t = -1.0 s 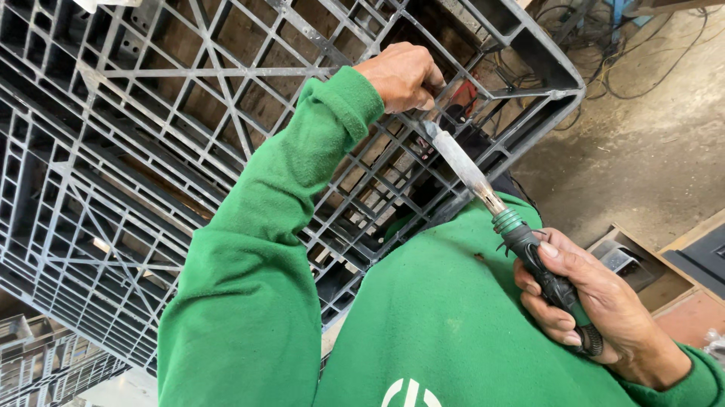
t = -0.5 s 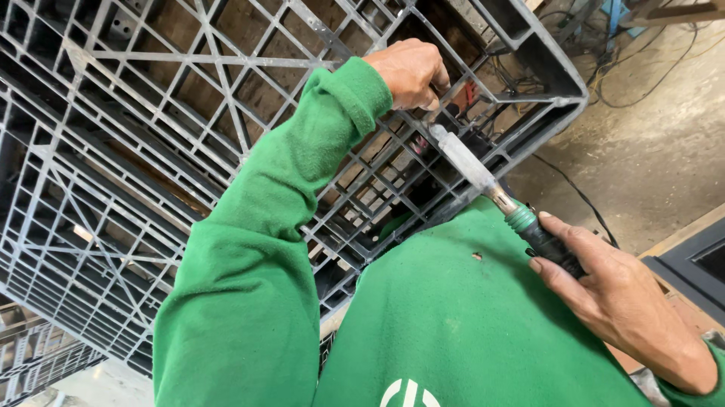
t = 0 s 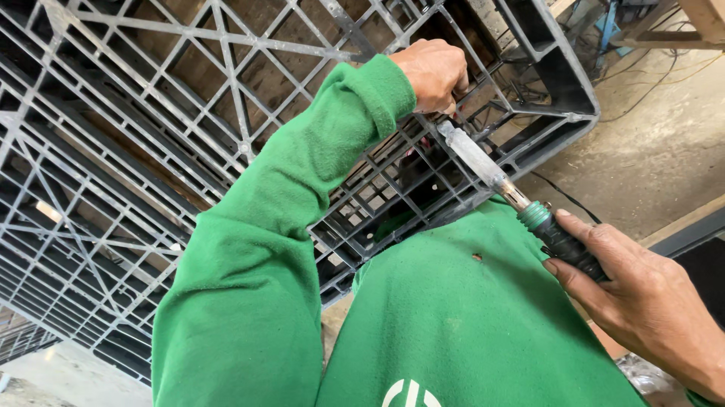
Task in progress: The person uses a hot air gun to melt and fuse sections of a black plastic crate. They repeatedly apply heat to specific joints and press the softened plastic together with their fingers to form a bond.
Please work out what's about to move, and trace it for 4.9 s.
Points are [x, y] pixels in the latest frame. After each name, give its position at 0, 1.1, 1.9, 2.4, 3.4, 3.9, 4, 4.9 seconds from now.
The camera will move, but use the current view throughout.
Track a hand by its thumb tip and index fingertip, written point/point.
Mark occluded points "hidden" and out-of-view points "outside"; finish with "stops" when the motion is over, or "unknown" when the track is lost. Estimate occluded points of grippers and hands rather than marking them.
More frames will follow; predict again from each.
green and black heat welding tool: [534, 216] [536, 234] [524, 229] [524, 228] [529, 229] [524, 227] [525, 231] [544, 220]
right hand: [550, 274]/[564, 213] [563, 269]/[547, 272] [553, 260]/[534, 272] [552, 260]/[534, 271] [559, 261]/[539, 271] [554, 259]/[533, 275] [555, 256]/[532, 272] [567, 281]/[570, 218]

